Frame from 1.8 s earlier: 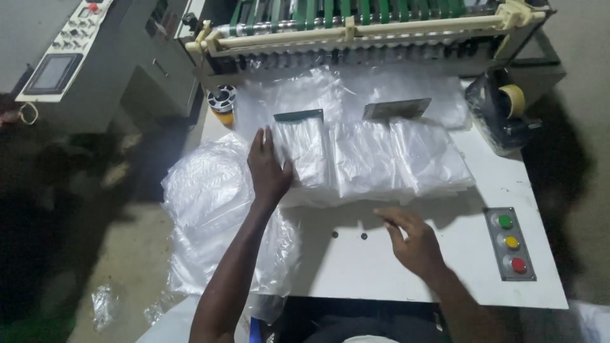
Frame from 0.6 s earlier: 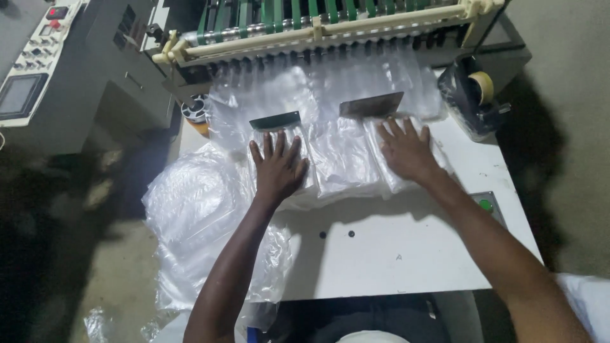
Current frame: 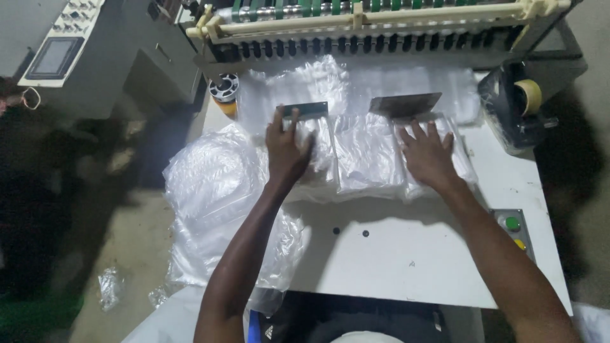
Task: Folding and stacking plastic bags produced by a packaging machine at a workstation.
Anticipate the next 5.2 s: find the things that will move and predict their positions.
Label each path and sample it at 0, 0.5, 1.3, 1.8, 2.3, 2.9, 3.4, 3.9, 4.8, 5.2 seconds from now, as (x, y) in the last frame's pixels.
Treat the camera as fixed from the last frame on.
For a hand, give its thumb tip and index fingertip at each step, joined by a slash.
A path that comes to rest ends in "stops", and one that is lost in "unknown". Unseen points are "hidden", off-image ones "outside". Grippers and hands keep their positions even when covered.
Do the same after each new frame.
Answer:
bundle of clear plastic bags: (291, 88) (291, 88) (325, 192) (354, 281) (374, 267) (370, 256) (375, 271) (386, 269) (415, 272) (424, 277)
bundle of clear plastic bags: (410, 88) (410, 88) (499, 176) (502, 212) stops
single clear plastic bag: hidden hidden hidden hidden hidden hidden hidden (227, 230) (377, 250) (354, 253)
left hand: (313, 133)/(297, 109) (250, 84)/(254, 105) unknown
right hand: (405, 147)/(401, 131) (444, 88)/(472, 87) (514, 223)/(491, 199) (378, 253)/(374, 231) (396, 270)/(384, 270) (380, 286)/(383, 250) (393, 303)/(388, 285) (402, 276)/(398, 259) (413, 316)/(405, 287) (441, 299)/(430, 269)

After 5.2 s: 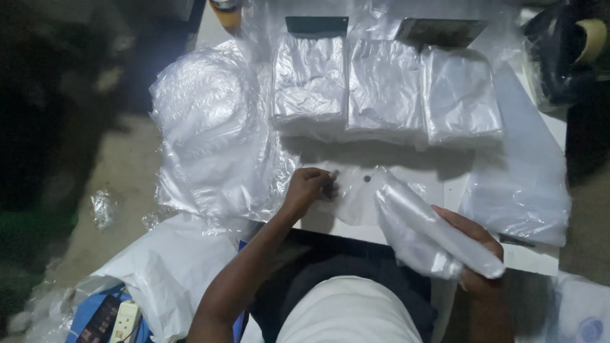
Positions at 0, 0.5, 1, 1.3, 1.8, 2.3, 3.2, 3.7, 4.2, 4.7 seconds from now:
bundle of clear plastic bags: (429, 229) (392, 222) (413, 194) (404, 181) (374, 194) (384, 186) (372, 193) stops
bundle of clear plastic bags: (522, 167) (522, 167) (522, 167) (522, 167) (522, 167) (522, 167) (522, 167) (510, 177) (530, 203) (381, 287)
single clear plastic bag: (357, 198) (368, 205) (416, 188) (405, 178) (385, 196) (390, 183) (386, 194) (391, 192) stops
left hand: (335, 178)/(335, 178) (349, 204)/(346, 204) (388, 217)/(390, 214) (423, 257)/(425, 255) (377, 219)/(386, 198) (368, 193)/(359, 163) (346, 192)/(338, 165) (334, 205)/(336, 187) (446, 245)/(423, 179) (366, 285)/(381, 276)
right hand: (442, 251)/(436, 222) (424, 235)/(414, 210) (415, 210)/(421, 199) (416, 214)/(406, 207) (403, 182)/(377, 201) (430, 179)/(421, 162) (364, 204)/(376, 174) (519, 140)/(554, 123) (510, 229)/(522, 227) (430, 326)/(379, 265)

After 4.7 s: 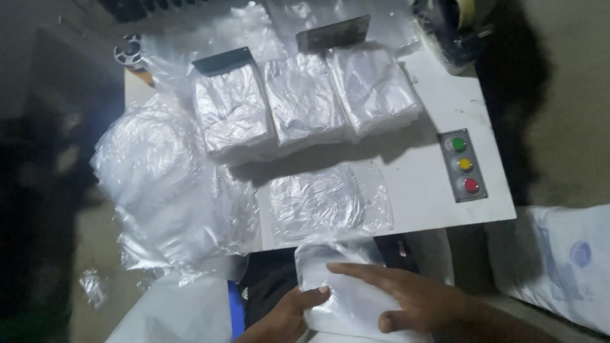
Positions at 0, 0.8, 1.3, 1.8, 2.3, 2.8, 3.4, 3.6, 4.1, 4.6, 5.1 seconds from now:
bundle of clear plastic bags: (316, 202) (316, 202) (316, 202) (325, 206) (333, 210) (340, 213) (341, 224) (350, 222) (438, 204) (397, 202) (338, 218)
bundle of clear plastic bags: (348, 286) (329, 271) (330, 201) (318, 199) (321, 198) (342, 206) hidden hidden hidden hidden hidden
single clear plastic bag: (330, 201) (330, 201) (330, 201) (330, 201) (347, 182) hidden hidden hidden hidden hidden hidden
single clear plastic bag: hidden hidden hidden hidden hidden hidden (171, 208) (174, 207) (316, 207) (317, 204) (305, 212)
left hand: (329, 289)/(347, 275) (297, 235)/(342, 251) (298, 233)/(283, 184) (304, 207)/(295, 178) (300, 207)/(272, 186) (302, 225)/(278, 203) (179, 220)/(179, 222) (186, 219)/(187, 214) (294, 196)/(325, 191) (301, 204)/(303, 207) (313, 210)/(301, 190)
right hand: (376, 313)/(337, 266) (357, 256)/(350, 253) (347, 207)/(352, 183) (288, 215)/(283, 191) (344, 197)/(369, 168) (355, 217)/(356, 209) (365, 242)/(354, 214) (369, 241)/(364, 218) (455, 243)/(457, 211) (413, 270)/(378, 227) (362, 253)/(352, 205)

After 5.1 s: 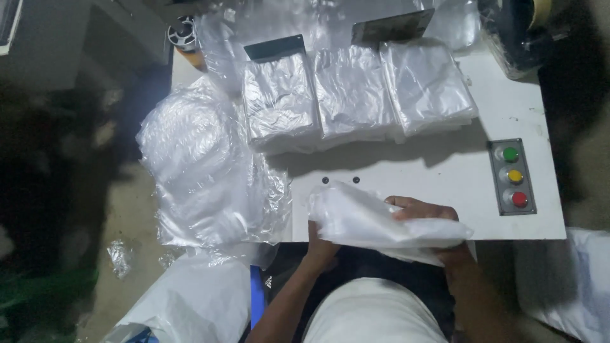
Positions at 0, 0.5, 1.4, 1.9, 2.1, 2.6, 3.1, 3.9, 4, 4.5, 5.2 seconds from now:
bundle of clear plastic bags: (376, 221) (393, 207) (371, 205) (380, 187) (383, 189) (376, 236) (375, 242) (360, 207) (352, 185) (352, 176) (369, 195)
single clear plastic bag: (343, 212) (367, 195) (384, 208) (392, 191) (386, 190) (375, 229) (373, 243) (356, 210) (347, 188) (347, 181) (368, 198)
left hand: (349, 209)/(339, 188) (373, 225)/(369, 225) (424, 263)/(419, 231) (373, 211)/(371, 182) (376, 207)/(378, 176) (361, 215)/(361, 197) (372, 215)/(365, 203) (348, 198)/(341, 202) (338, 197)/(332, 199) (348, 199)/(345, 189) (398, 218)/(397, 212)
right hand: (404, 260)/(396, 210) (396, 243)/(407, 205) (432, 178)/(423, 175) (338, 208)/(348, 170) (384, 187)/(399, 155) (385, 203)/(385, 188) (382, 211)/(386, 202) (525, 85)/(522, 87) (589, 28)/(582, 29) (560, 44)/(560, 56) (402, 204)/(410, 219)

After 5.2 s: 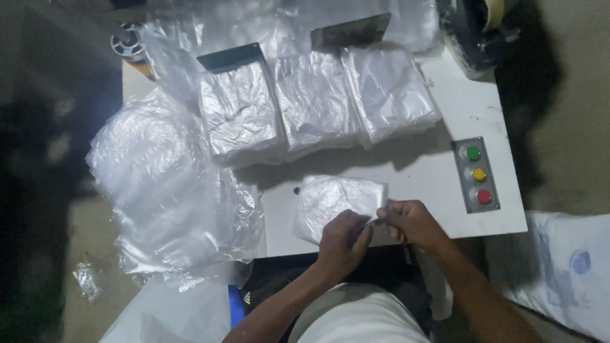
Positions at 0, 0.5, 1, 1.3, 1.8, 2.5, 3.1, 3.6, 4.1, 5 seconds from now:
bundle of clear plastic bags: (341, 207) (391, 223) (391, 83) (393, 83) hidden hidden hidden hidden hidden hidden
single clear plastic bag: (341, 207) (392, 222) (391, 83) stops
bundle of clear plastic bags: (224, 33) (224, 33) (224, 33) (224, 33) (224, 33) (230, 35) (54, 59) (296, 247) (342, 225) (343, 213)
bundle of clear plastic bags: (367, 17) (367, 17) (367, 17) (367, 17) (367, 17) (348, 19) (465, 94) (453, 163) stops
left hand: (371, 228)/(370, 221) (390, 298)/(387, 263) (326, 229)/(325, 229) (300, 218)/(296, 214) (162, 112)/(188, 118) (197, 48)/(189, 69) (91, 97)/(68, 109) (259, 243)/(265, 223) (325, 242)/(325, 217) (323, 225)/(324, 213)
right hand: (375, 211)/(384, 225) (410, 220)/(400, 196) (392, 79)/(413, 39) (358, 87)/(360, 58) (442, 43)/(447, 48) (385, 26)/(406, 9) (483, 145)/(458, 122) (366, 239)/(334, 213) (365, 231)/(360, 205) (370, 241)/(360, 223)

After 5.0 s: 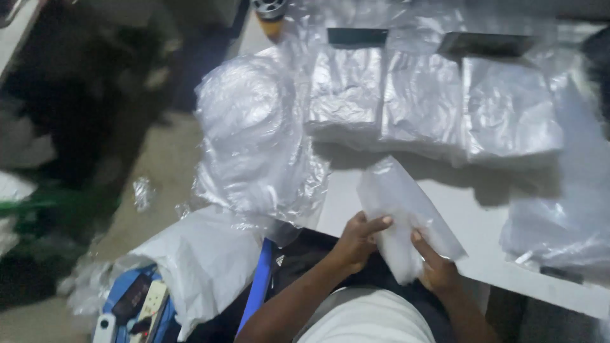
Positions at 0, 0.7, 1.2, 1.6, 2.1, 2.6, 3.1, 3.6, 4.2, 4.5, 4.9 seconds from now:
bundle of clear plastic bags: (405, 217) (431, 236) (427, 242) (499, 237) (429, 240) (398, 256) (422, 233) (401, 209) (390, 200) (398, 216) (405, 202)
single clear plastic bag: hidden (253, 177) (249, 154) (374, 197) (392, 213) (388, 221) (408, 214) (396, 200) (402, 204) (404, 216) (421, 204)
left hand: (390, 218)/(392, 209) (269, 197)/(264, 199) (243, 168)/(243, 168) (356, 196)/(374, 193) (351, 212)/(375, 211) (353, 208)/(366, 216) (385, 216)/(402, 206) (432, 255)/(432, 249) (413, 250)/(422, 238) (398, 216)/(392, 177) (373, 192)/(376, 169)
right hand: (417, 256)/(414, 235) (436, 239)/(444, 230) (434, 257)/(443, 240) (496, 248)/(509, 240) (434, 275)/(429, 246) (446, 261)/(435, 231) (427, 258)/(424, 221) (417, 225)/(423, 223) (432, 190)/(427, 184) (444, 208)/(429, 200) (380, 202)/(382, 174)

